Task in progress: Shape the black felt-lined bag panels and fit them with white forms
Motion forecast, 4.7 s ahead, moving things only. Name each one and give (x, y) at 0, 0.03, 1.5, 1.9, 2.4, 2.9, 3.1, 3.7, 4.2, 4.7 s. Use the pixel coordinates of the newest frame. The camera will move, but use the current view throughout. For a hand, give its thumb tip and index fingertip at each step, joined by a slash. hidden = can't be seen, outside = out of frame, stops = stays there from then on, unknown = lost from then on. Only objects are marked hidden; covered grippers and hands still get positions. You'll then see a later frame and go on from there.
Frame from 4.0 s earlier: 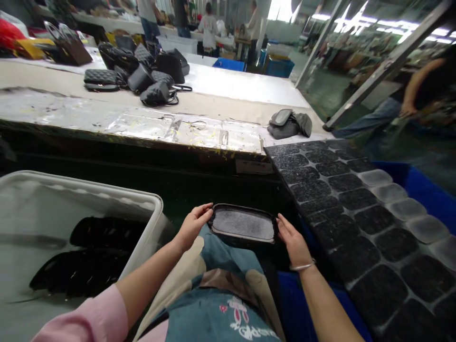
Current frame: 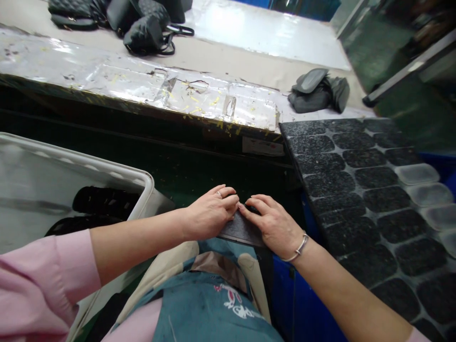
left hand: (234, 218)/(238, 213) (234, 218)/(238, 213) (216, 210)/(234, 206) (213, 210)/(231, 207) (214, 206)/(226, 208) (217, 210)/(235, 206) (215, 226)/(230, 218) (224, 240)/(220, 241) (227, 240)/(221, 238) (232, 233)/(222, 239)
right hand: (256, 219)/(238, 207) (255, 218)/(238, 207) (266, 219)/(247, 209) (270, 221)/(255, 213) (270, 222)/(251, 211) (258, 220)/(241, 208) (258, 242)/(253, 224) (250, 245)/(256, 247) (250, 241)/(255, 246) (251, 239)/(255, 246)

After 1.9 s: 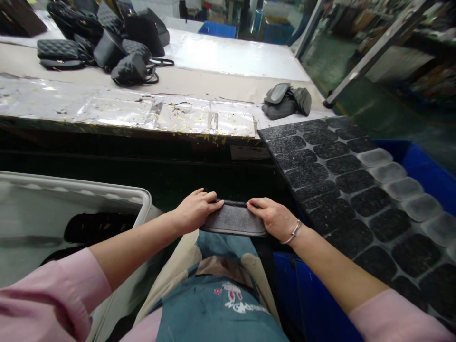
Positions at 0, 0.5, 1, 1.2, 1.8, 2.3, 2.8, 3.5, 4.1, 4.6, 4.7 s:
left hand: (208, 210)/(224, 205) (209, 205)/(220, 207) (212, 210)/(227, 203) (212, 221)/(223, 213) (221, 232)/(218, 234) (224, 232)/(219, 232) (227, 226)/(220, 233) stops
right hand: (258, 211)/(245, 207) (258, 212)/(242, 206) (248, 212)/(233, 204) (249, 229)/(243, 215) (244, 234)/(249, 235) (244, 230)/(249, 234) (245, 229)/(249, 234) (247, 227)/(257, 217) (252, 230)/(251, 224) (253, 232)/(258, 233) (253, 231)/(258, 233)

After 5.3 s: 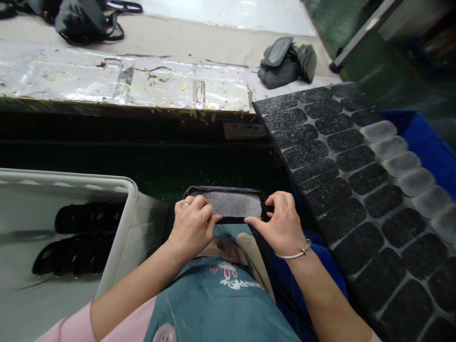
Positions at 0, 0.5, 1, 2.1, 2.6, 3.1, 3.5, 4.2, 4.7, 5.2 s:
left hand: (218, 214)/(209, 220) (220, 215)/(210, 219) (195, 223)/(191, 215) (198, 214)/(196, 221) (198, 213)/(196, 221) (210, 218)/(195, 222) (204, 212)/(196, 220) (202, 216)/(195, 218) (221, 224)/(229, 210) (252, 224)/(254, 223)
right hand: (247, 218)/(261, 205) (242, 216)/(256, 198) (241, 215)/(256, 198) (210, 220)/(224, 207) (217, 217)/(218, 205) (234, 218)/(234, 196) (243, 216)/(235, 192) (249, 216)/(270, 190) (269, 221)/(268, 227) (265, 216)/(267, 230)

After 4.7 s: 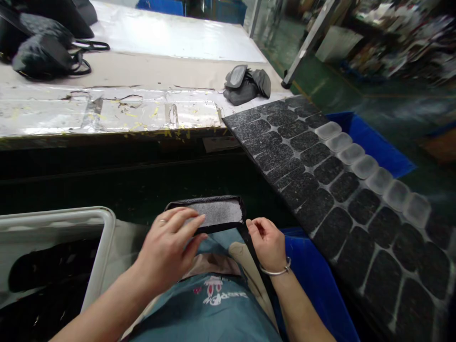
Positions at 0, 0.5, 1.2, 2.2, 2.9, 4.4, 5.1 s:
left hand: (201, 233)/(206, 218) (233, 228)/(235, 227) (234, 227)/(237, 225) (226, 224)/(232, 229) (229, 224)/(234, 227) stops
right hand: (248, 222)/(249, 228) (245, 218)/(249, 231) (255, 214)/(250, 221) (249, 209)/(243, 210) (247, 220)/(239, 214) (240, 219)/(237, 215) (242, 214)/(238, 216)

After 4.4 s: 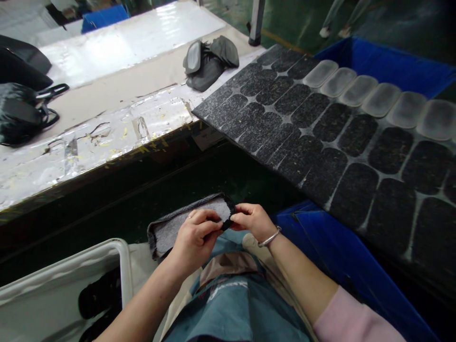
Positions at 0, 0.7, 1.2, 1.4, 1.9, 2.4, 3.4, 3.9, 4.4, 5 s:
left hand: (221, 229)/(225, 229) (221, 229)/(225, 229) (222, 229)/(224, 230) (224, 231)/(225, 230) (216, 234)/(222, 226) (195, 248)/(197, 228) (184, 236)/(189, 223) (216, 196)/(224, 193) (210, 200)/(218, 191) (200, 205)/(216, 196)
right hand: (230, 218)/(228, 214) (230, 212)/(230, 214) (222, 216)/(227, 215) (242, 208)/(231, 214) (234, 208)/(230, 210) (219, 183)/(213, 194) (223, 182)/(218, 189) unknown

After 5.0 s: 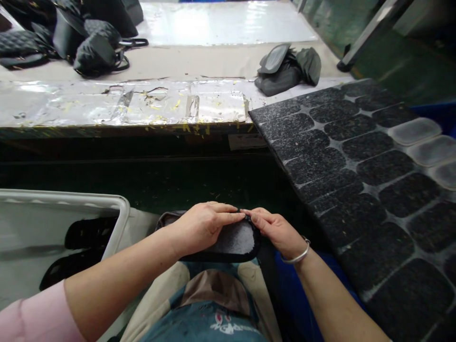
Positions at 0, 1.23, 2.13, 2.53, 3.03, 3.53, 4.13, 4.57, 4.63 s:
left hand: (225, 219)/(245, 217) (228, 219)/(240, 223) (231, 220)/(233, 226) (230, 221)/(233, 227) (227, 223)/(248, 223) (228, 228)/(245, 229) (150, 204)/(172, 205) (168, 203)/(183, 208) (168, 204)/(185, 208)
right hand: (251, 216)/(240, 213) (236, 220)/(239, 221) (246, 215)/(243, 222) (242, 217)/(244, 229) (251, 222)/(245, 218) (236, 220)/(245, 228) (246, 217)/(239, 215) stops

